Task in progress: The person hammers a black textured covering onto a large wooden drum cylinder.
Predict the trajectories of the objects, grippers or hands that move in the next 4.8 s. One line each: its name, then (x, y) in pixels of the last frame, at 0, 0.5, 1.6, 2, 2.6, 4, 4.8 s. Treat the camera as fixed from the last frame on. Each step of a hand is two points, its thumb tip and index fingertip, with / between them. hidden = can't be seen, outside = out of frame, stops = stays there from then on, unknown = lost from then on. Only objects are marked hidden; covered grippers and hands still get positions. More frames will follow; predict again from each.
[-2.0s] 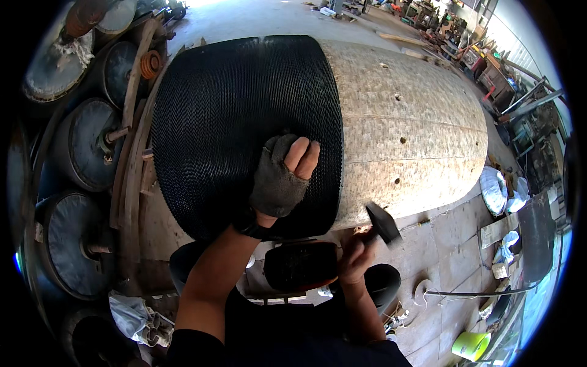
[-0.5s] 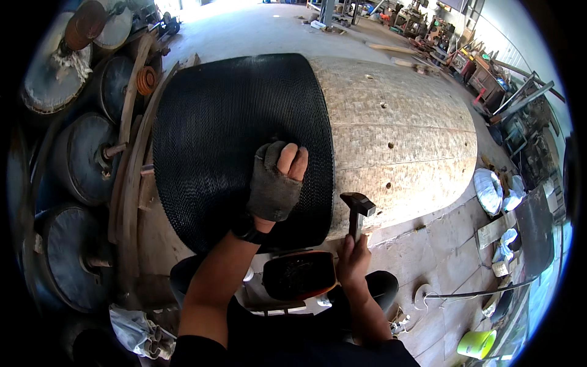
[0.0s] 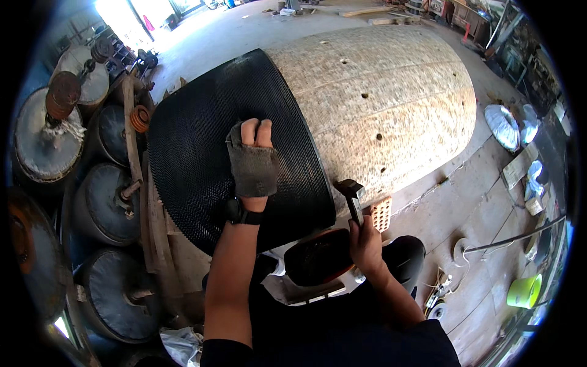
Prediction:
steel-headed hammer: (352, 199) (354, 211) (350, 205) (358, 209) (372, 216) (373, 206) (391, 222)
left hand: (263, 136)/(269, 120) (325, 200)/(332, 181) (332, 195)/(324, 163) (335, 195)/(326, 165) (336, 264)/(334, 257) (342, 265)/(335, 260) (329, 241)/(324, 239)
right hand: (351, 225)/(358, 223) (354, 238)/(360, 233) (356, 232)/(362, 226) (357, 232)/(363, 228) (363, 236)/(364, 235) (367, 228)/(364, 227) (367, 235)/(367, 231)

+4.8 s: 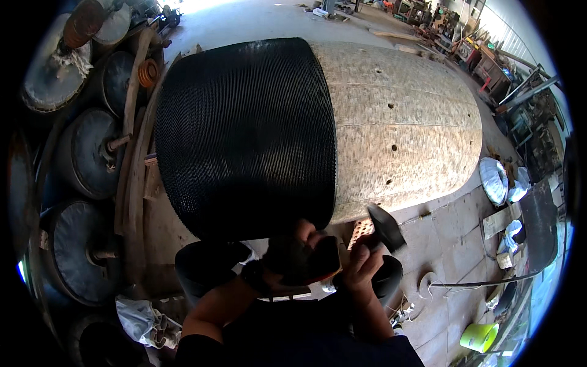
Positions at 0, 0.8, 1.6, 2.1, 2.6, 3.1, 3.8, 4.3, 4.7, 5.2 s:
steel-headed hammer: (382, 233) (355, 207) (350, 233) (353, 230) (354, 228) (361, 228) (366, 219) (362, 223) (367, 234) (371, 235)
large wooden drum with black covering: (322, 134) (322, 135) (322, 152) stops
left hand: (319, 238)/(314, 234) (272, 155)/(286, 143) (280, 154)/(291, 138) (330, 211)/(342, 194) (336, 210)/(342, 185) (322, 274)/(322, 260) (318, 276)/(315, 271) (318, 277)/(317, 268) (325, 274)/(320, 270) (326, 284)/(325, 273)
right hand: (356, 241)/(356, 237) (351, 232)/(353, 231) (346, 256)/(350, 256) (347, 252)/(350, 253) (347, 248)/(353, 246) (352, 250)/(354, 246) (354, 247)/(356, 247) (358, 249)/(356, 253) (360, 254)/(356, 254) (353, 251)/(356, 246)

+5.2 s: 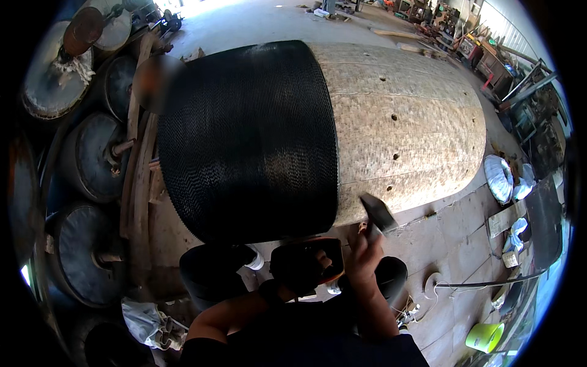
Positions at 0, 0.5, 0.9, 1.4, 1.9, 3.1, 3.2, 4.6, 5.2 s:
steel-headed hammer: (376, 220) (370, 211) (346, 208) (350, 210) (356, 230) (357, 227) (359, 229) (358, 222) (357, 220)
large wooden drum with black covering: (324, 137) (324, 137) (324, 137) (328, 128) (327, 150) (327, 167) stops
left hand: (328, 275)/(327, 263) (333, 259)/(333, 246) (321, 245)/(329, 238) (296, 179)/(310, 170) (294, 166)/(308, 154) (341, 216)/(342, 190) (341, 216)/(342, 190) (323, 278)/(319, 273) (326, 280)/(324, 273)
right hand: (357, 237)/(360, 233) (360, 235)/(363, 233) (343, 234)/(349, 235) (347, 237)/(353, 237) (350, 255)/(353, 253) (351, 252)/(357, 249) (352, 254)/(358, 250) (355, 245)/(355, 248) (352, 243)/(352, 246)

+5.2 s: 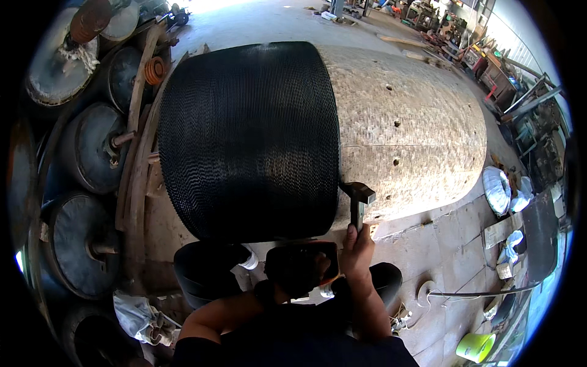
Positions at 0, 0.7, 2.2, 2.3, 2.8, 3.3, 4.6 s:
steel-headed hammer: (358, 203) (361, 206) (353, 229) (353, 228) (354, 225) (381, 241) (358, 229)
left hand: (321, 270)/(320, 262) (298, 176)/(309, 167) (333, 215)/(346, 194) (335, 215)/(345, 190) (340, 216)/(344, 186) (317, 285)/(319, 273) (307, 186)/(312, 185)
right hand: (352, 229)/(352, 233) (355, 232)/(354, 237) (348, 254)/(348, 255) (348, 253)/(349, 253) (349, 252)/(354, 252) (364, 262)/(361, 256) (358, 251)/(358, 257)

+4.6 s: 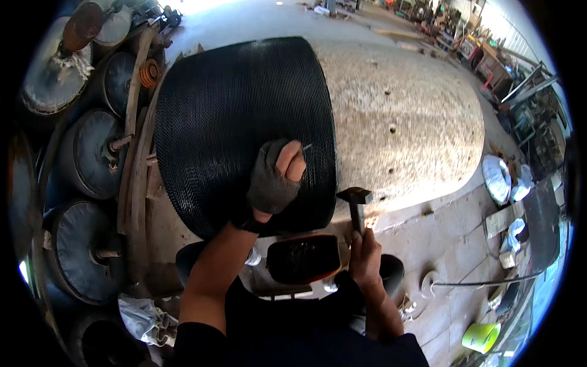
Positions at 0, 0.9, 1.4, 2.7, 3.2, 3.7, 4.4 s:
steel-headed hammer: (356, 206) (390, 234) (357, 183) (362, 228) (358, 223) (356, 223) (351, 225)
left hand: (298, 159)/(303, 156) (299, 153)/(308, 142) (299, 153)/(307, 141) (339, 268)/(347, 255) (329, 198)/(336, 183) (327, 215)/(339, 200) (331, 210)/(336, 182)
right hand: (358, 230)/(359, 237) (364, 241)/(361, 241) (353, 211)/(357, 213) (354, 248)/(353, 254) (350, 246)/(349, 254) (348, 245)/(349, 253) (346, 249)/(351, 245)

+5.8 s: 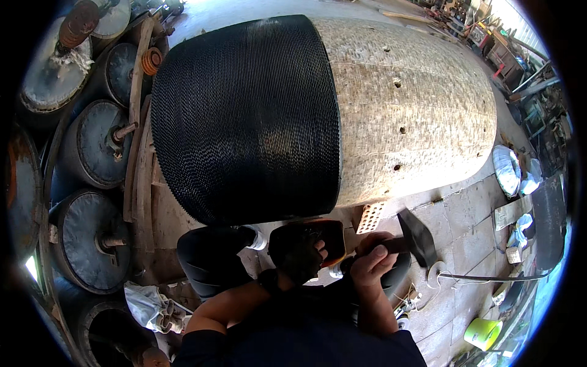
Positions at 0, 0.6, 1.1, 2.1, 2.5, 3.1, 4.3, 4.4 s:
steel-headed hammer: (409, 241) (373, 193) (361, 193) (387, 219) (364, 199) (359, 221) (354, 212) (358, 214)
large wooden drum with black covering: (327, 117) (327, 117) (327, 117) (327, 117) (329, 128) (334, 148) stops
left hand: (321, 261)/(321, 257) (306, 148)/(309, 141) (306, 138)/(314, 128) (305, 127)/(314, 118) (303, 125)/(314, 117) (334, 201)/(345, 188) (328, 259)/(330, 245) (326, 268)/(325, 258)
right hand: (375, 241)/(369, 238) (367, 218)/(359, 230) (357, 225)/(362, 219) (364, 227)/(365, 225) (354, 220)/(360, 218) (352, 246)/(354, 251) (352, 237)/(357, 237) (353, 238)/(356, 241)

